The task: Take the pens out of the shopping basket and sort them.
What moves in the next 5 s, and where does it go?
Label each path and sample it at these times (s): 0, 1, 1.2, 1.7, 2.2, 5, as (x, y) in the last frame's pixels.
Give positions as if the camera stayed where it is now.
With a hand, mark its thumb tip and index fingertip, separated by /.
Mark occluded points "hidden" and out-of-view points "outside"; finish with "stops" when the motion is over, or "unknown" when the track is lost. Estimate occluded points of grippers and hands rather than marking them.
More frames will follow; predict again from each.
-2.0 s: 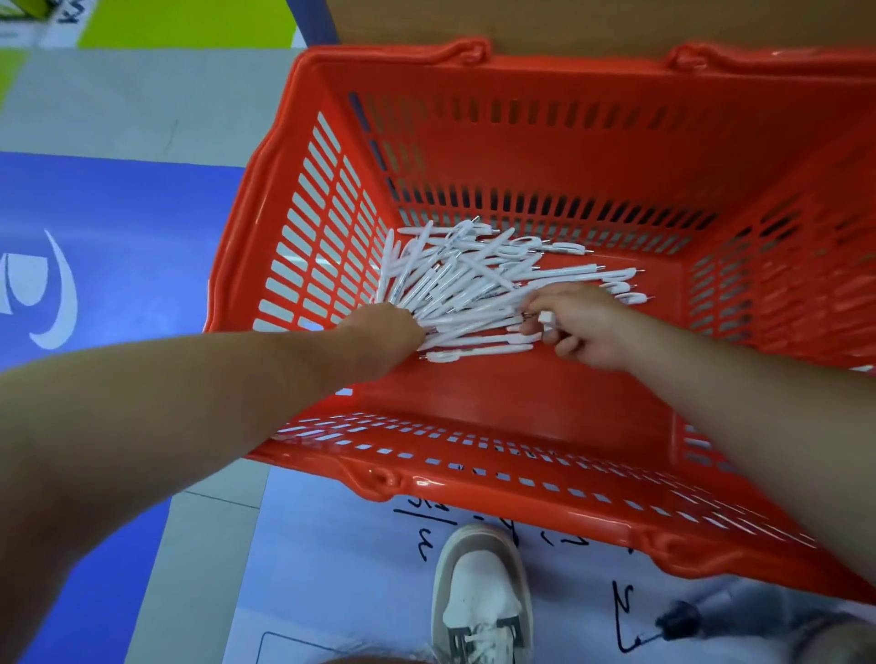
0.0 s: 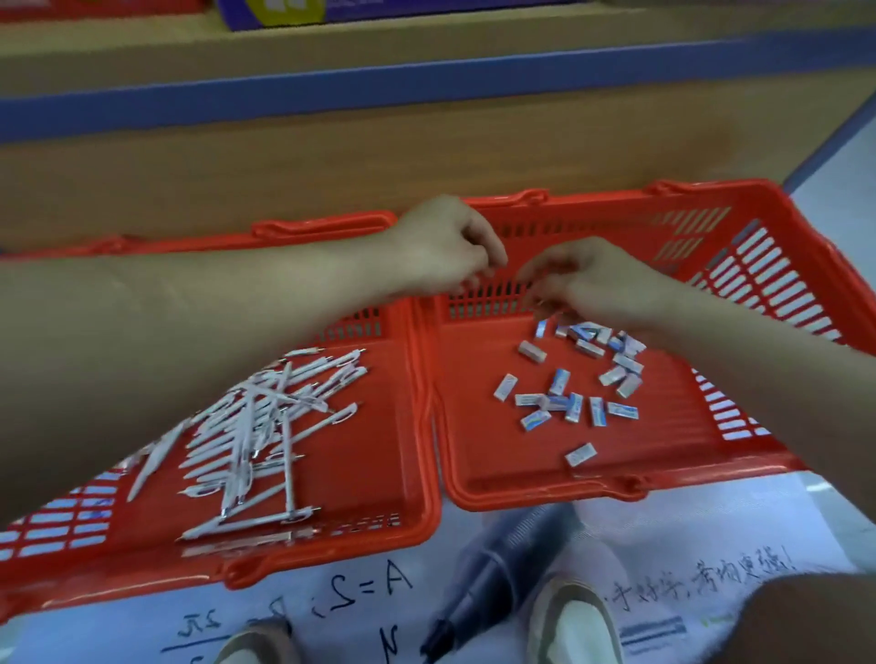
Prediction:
bunch of white pens: hidden hidden hidden hidden (338, 415) (158, 334)
left hand: (475, 258)/(506, 263) (221, 450)/(249, 403) (221, 456)/(236, 390) (203, 453)/(211, 415) (180, 456)/(156, 445) unknown
right hand: (536, 294)/(516, 288) (292, 437)/(260, 385) (281, 439)/(277, 388) (293, 423)/(277, 408) (308, 421)/(329, 418) (116, 343)/(102, 374)

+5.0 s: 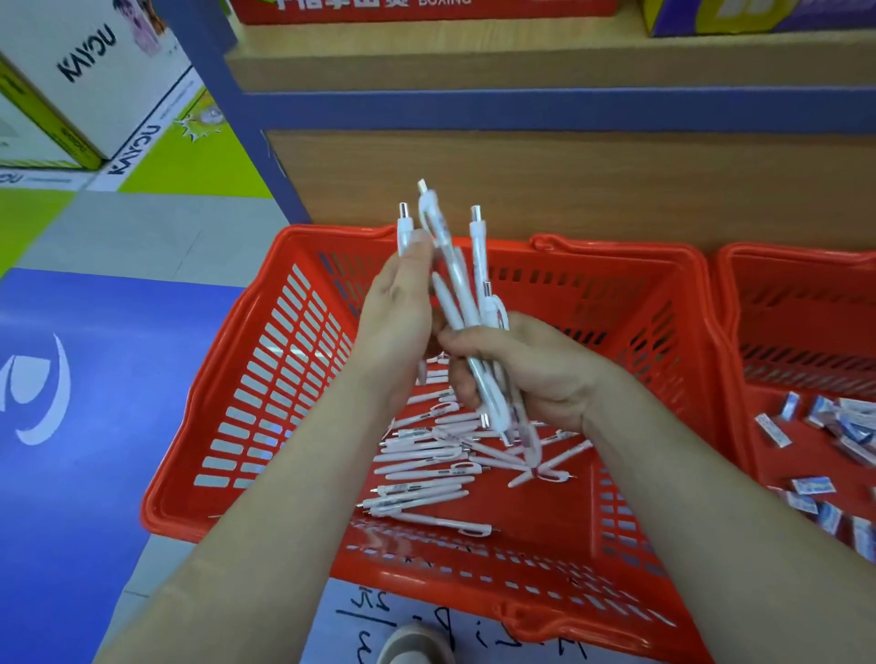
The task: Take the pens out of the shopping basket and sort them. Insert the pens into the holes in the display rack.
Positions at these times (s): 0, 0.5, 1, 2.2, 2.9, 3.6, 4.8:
bunch of white pens: (486, 342) (503, 259) hidden hidden hidden hidden hidden
right hand: (436, 339)/(441, 373) (440, 248)/(433, 259) unknown

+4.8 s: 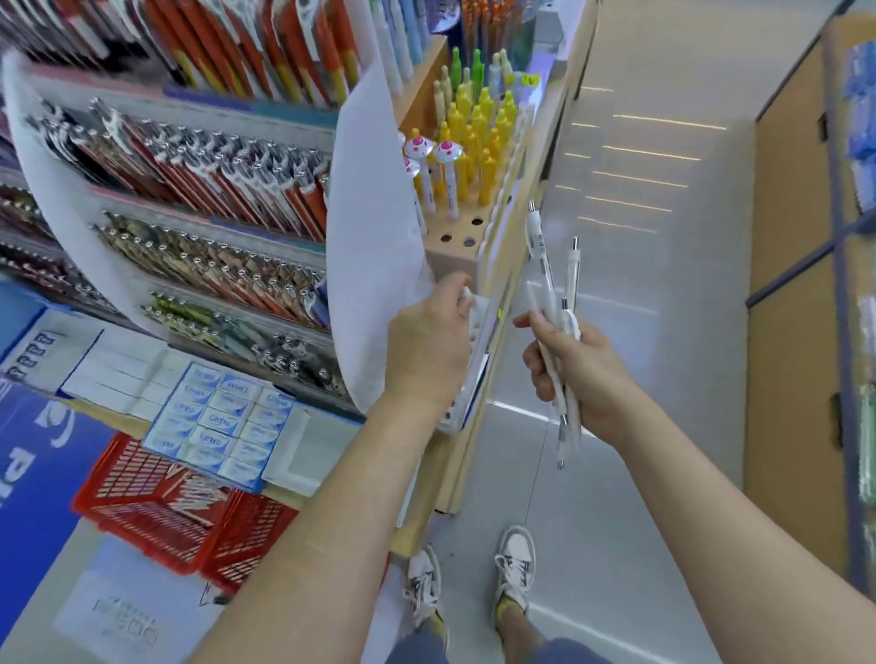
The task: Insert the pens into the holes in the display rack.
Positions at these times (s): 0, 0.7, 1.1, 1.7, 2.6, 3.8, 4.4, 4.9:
bunch of white pens: (558, 342) (520, 296) (537, 300) (547, 360) (559, 330) (537, 300) (555, 310) (551, 349)
white click pen: hidden hidden hidden (490, 308) (448, 291) (468, 270) (466, 292) (466, 292)
left hand: (462, 291)/(464, 289) (476, 298)/(478, 306) (478, 287)/(480, 292) (467, 257)/(467, 259) (451, 281)/(445, 282) (465, 262)/(467, 248) (461, 272)/(465, 254) (465, 266)/(470, 276)
right hand: (531, 312)/(515, 327) (497, 276)/(488, 287) (510, 275)/(497, 275) (502, 353)/(490, 363) (515, 318)/(525, 324) (492, 280)/(492, 279) (517, 275)/(516, 292) (508, 341)/(485, 358)

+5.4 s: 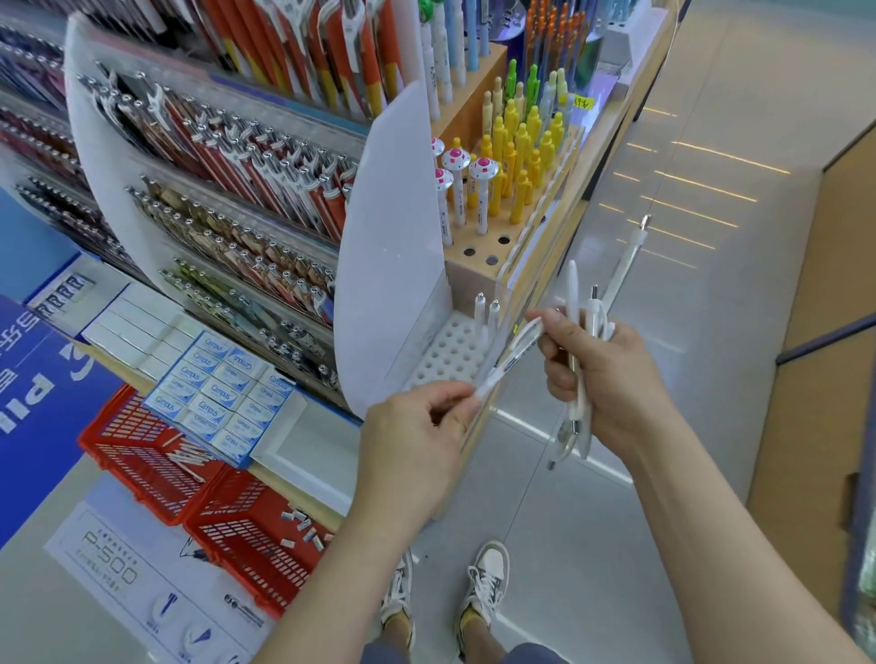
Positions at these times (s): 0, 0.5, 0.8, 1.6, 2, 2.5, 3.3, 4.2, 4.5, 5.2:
bunch of white pens: (584, 349) (552, 341) (555, 323) (552, 306) (557, 309) (563, 343) (572, 352) (542, 312) stops
white click pen: (506, 361) (449, 350) (405, 356) (462, 316) (473, 302) stops
white click pen: hidden hidden hidden hidden hidden (519, 315) (473, 287) (454, 321) (448, 309) hidden
clear perforated pen holder: (452, 359) (452, 359) (452, 359) (452, 359) (452, 359) (452, 359) (452, 359) (481, 374) stops
left hand: (477, 397)/(483, 389) (464, 372)/(455, 336) (424, 350)/(431, 344) (462, 312)/(460, 312) (459, 306)/(466, 320) (484, 282)/(498, 280) (434, 282)/(436, 258) (447, 323)/(448, 321) (440, 311)/(441, 313) (435, 317)/(441, 294)
right hand: (544, 315)/(527, 322) (498, 299)/(486, 309) (503, 300)/(513, 296) (506, 300)/(505, 304) (512, 297)/(505, 301) (512, 351)/(513, 357) (528, 301)/(529, 320) (500, 294)/(511, 310) stops

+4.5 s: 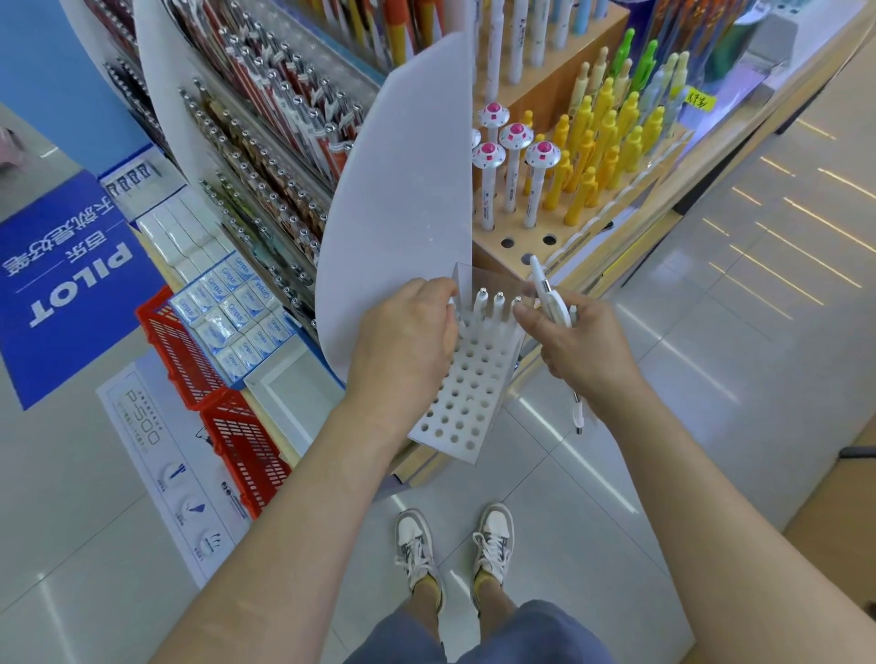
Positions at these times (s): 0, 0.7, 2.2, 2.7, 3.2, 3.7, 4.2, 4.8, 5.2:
bunch of white pens: (558, 333) (561, 333) (569, 350) (582, 404) (593, 374) (602, 365) (574, 394) (562, 386) (566, 383)
white click pen: (450, 303) hidden (468, 291) stops
white click pen: hidden hidden hidden (510, 314) (542, 333) (517, 336) (468, 323) (489, 323) (511, 318)
clear perforated pen holder: (469, 378) (471, 380) (488, 371) stops
left hand: (445, 301)/(447, 303) (441, 304)/(455, 283) (475, 341)/(486, 333) (484, 263)/(494, 263) (510, 376)/(511, 345) (482, 287)/(491, 285) (479, 322)/(482, 326) (494, 320)/(492, 323) (522, 314)/(504, 339)
right hand: (516, 299)/(532, 314) (516, 302)/(528, 316) (534, 313)/(539, 325) (534, 345)/(509, 369) (572, 300)/(551, 298) (573, 285)/(542, 316) (569, 335)/(552, 333) (553, 318)/(528, 310) (550, 319)/(528, 304)

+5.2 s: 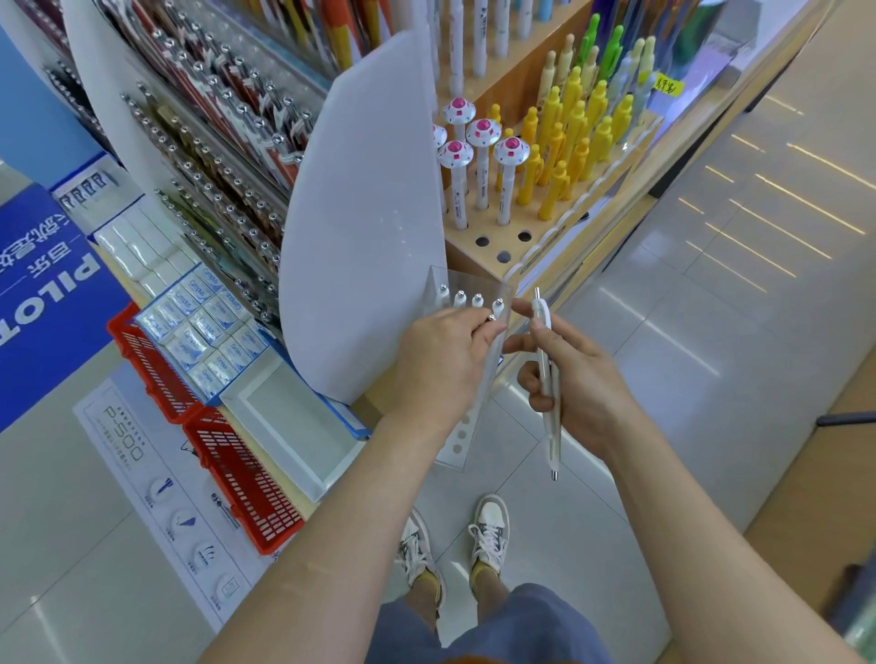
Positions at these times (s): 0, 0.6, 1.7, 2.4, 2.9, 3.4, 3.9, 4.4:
white click pen: hidden (552, 330) (447, 316) (473, 329) stops
white click pen: hidden hidden (576, 397) (562, 374) (536, 347) (467, 318) (435, 311) (453, 310)
left hand: (500, 315)/(483, 342) (507, 304)/(509, 309) (452, 303)/(447, 295) (472, 326)/(463, 333) (470, 327)/(473, 321) (428, 301)/(434, 293) (438, 308)/(440, 303) (457, 305)/(456, 300)
right hand: (528, 319)/(505, 305) (532, 328)/(517, 309) (574, 356)/(562, 330) (557, 336)/(519, 331) (555, 320)/(535, 321) (532, 331)/(509, 331) (517, 334)/(514, 304) (484, 342)/(508, 282)

